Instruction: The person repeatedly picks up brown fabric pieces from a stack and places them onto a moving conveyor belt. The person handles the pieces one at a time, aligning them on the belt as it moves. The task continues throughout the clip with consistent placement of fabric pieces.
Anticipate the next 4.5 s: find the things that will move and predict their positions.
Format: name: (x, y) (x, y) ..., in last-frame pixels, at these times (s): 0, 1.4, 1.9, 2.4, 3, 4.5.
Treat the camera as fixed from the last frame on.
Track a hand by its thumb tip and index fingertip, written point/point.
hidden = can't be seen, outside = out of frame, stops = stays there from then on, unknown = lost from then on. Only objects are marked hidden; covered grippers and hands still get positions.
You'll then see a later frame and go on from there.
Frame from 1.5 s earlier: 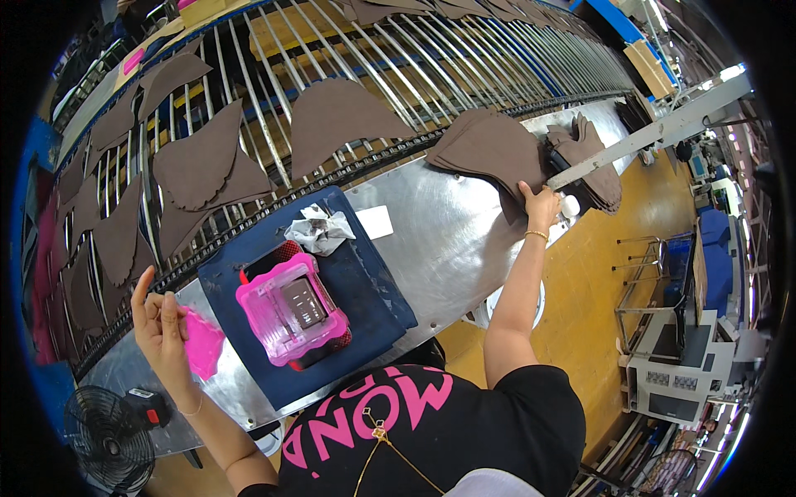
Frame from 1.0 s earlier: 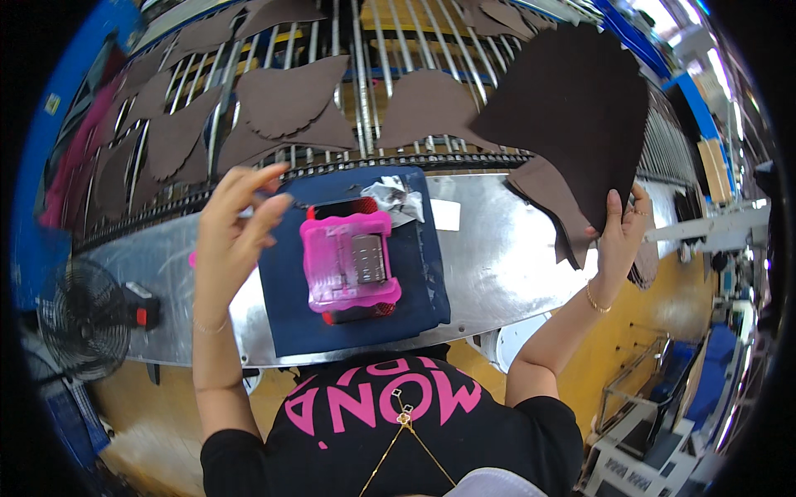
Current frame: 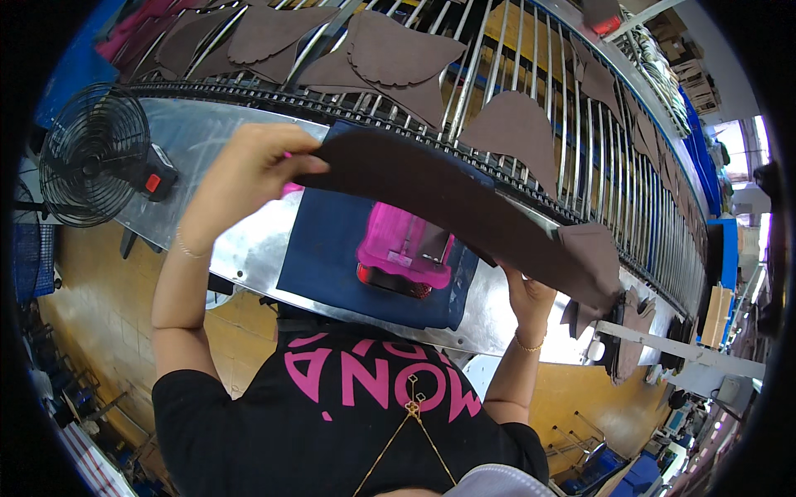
brown scalloped fabric piece: (454, 205) (504, 102) (479, 109) stops
brown scalloped fabric piece: (593, 252) (593, 252) (593, 252) (600, 266) (542, 131) (622, 197)
left hand: (314, 165)/(316, 155) (295, 94)/(298, 68) (322, 108)/(331, 79) (346, 122)/(358, 92) (381, 117)/(385, 99) (593, 107)/(597, 97)
right hand: (500, 265)/(500, 249) (511, 133)/(522, 131) (595, 264)/(603, 270) (589, 307)/(600, 315) (594, 238)/(591, 217) (620, 292)/(640, 284)

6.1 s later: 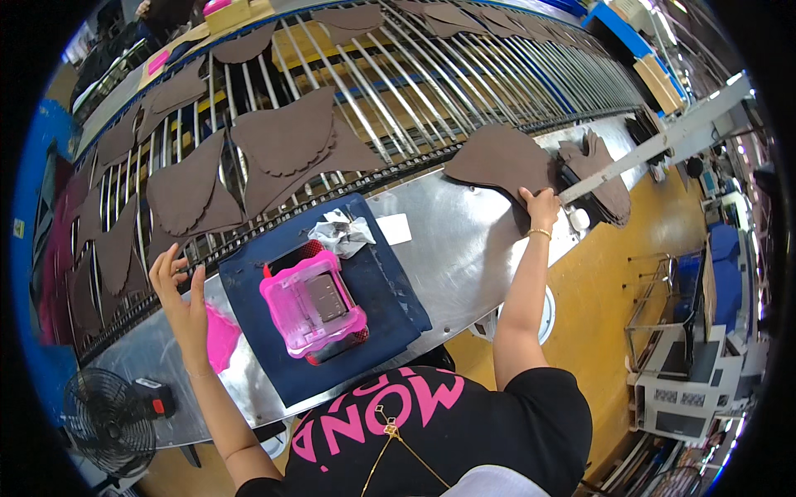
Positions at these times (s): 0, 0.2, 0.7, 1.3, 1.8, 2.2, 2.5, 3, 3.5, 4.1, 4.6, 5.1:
brown scalloped fabric piece: (500, 159) (504, 160) (466, 86) (225, 188) (347, 236) (462, 232) (371, 81) (131, 117) (140, 146) (129, 167) stops
brown scalloped fabric piece: hidden hidden (491, 168) (491, 168) (491, 168) (491, 168) (491, 168) (491, 168) (491, 168) (503, 164) (510, 162) (507, 159)
left hand: (197, 268)/(175, 245) (199, 273)/(175, 250) (256, 233)/(223, 193) (126, 338)/(121, 328) (226, 308)/(219, 304) (335, 278)/(330, 272) (237, 252)/(218, 226) (168, 318)/(157, 307) (178, 329)/(172, 317) (171, 325)/(169, 317) (151, 322)/(148, 311) (162, 319)/(155, 307)
right hand: (523, 193)/(545, 198) (526, 191)/(549, 194) (547, 134)/(542, 134) (313, 273)/(313, 263) (413, 251)/(408, 245) (518, 228)/(517, 224) (495, 126)/(489, 112) (167, 101)/(171, 92) (164, 132)/(163, 126) (205, 145)/(191, 141) (535, 195)/(551, 195) (530, 200)/(551, 199)

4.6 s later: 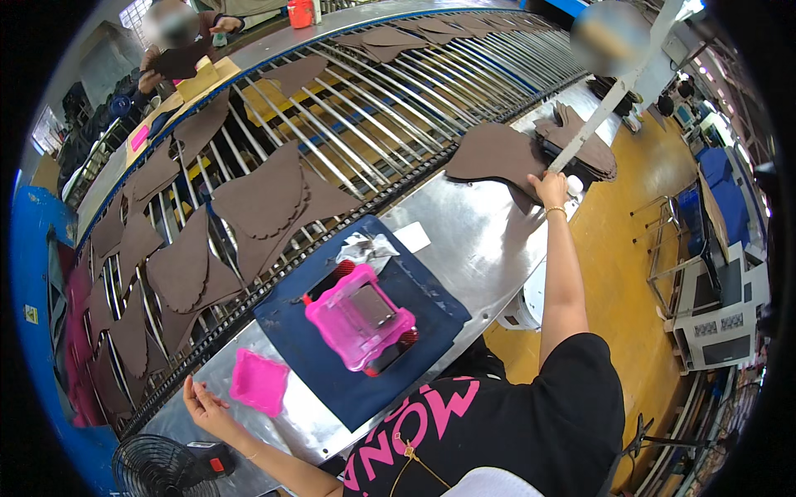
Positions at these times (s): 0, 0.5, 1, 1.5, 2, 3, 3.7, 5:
brown scalloped fabric piece: (498, 155) (494, 153) (377, 101) (248, 264) (381, 254) (155, 146) (116, 150) (188, 166)
left hand: (195, 383)/(189, 374) (208, 375)/(197, 366) (257, 300)/(229, 282) (181, 398)/(173, 382) (281, 350)/(276, 347) (207, 374)/(195, 359) (211, 380)/(203, 367) (223, 369)/(213, 360)
right hand: (529, 178)/(543, 174) (525, 185)/(544, 178) (479, 116)/(471, 110) (361, 286)/(357, 273) (436, 250)/(433, 242) (213, 109)/(209, 109) (153, 131)/(153, 127) (212, 150)/(210, 136)

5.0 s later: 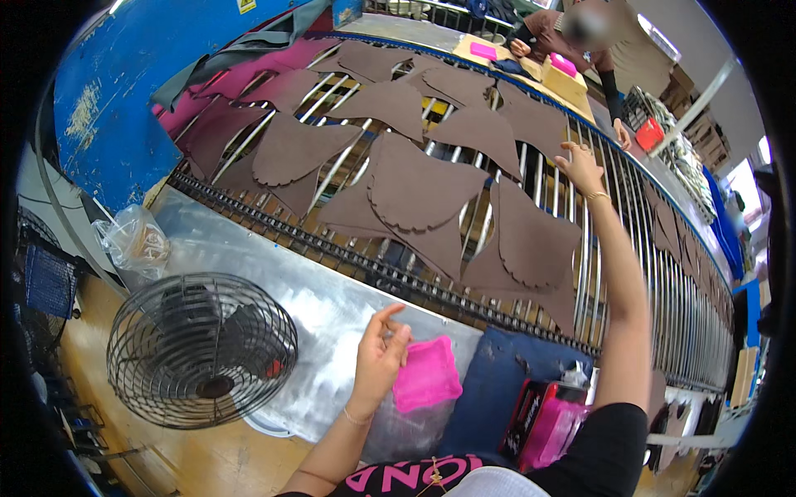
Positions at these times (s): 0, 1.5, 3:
brown scalloped fabric piece: (657, 391) (709, 395) (673, 451)
left hand: (407, 329)/(401, 306) (546, 352)/(548, 325) (607, 431)/(611, 419)
right hand: (555, 162)/(562, 151) (690, 404)/(694, 395) (668, 450)/(668, 446)

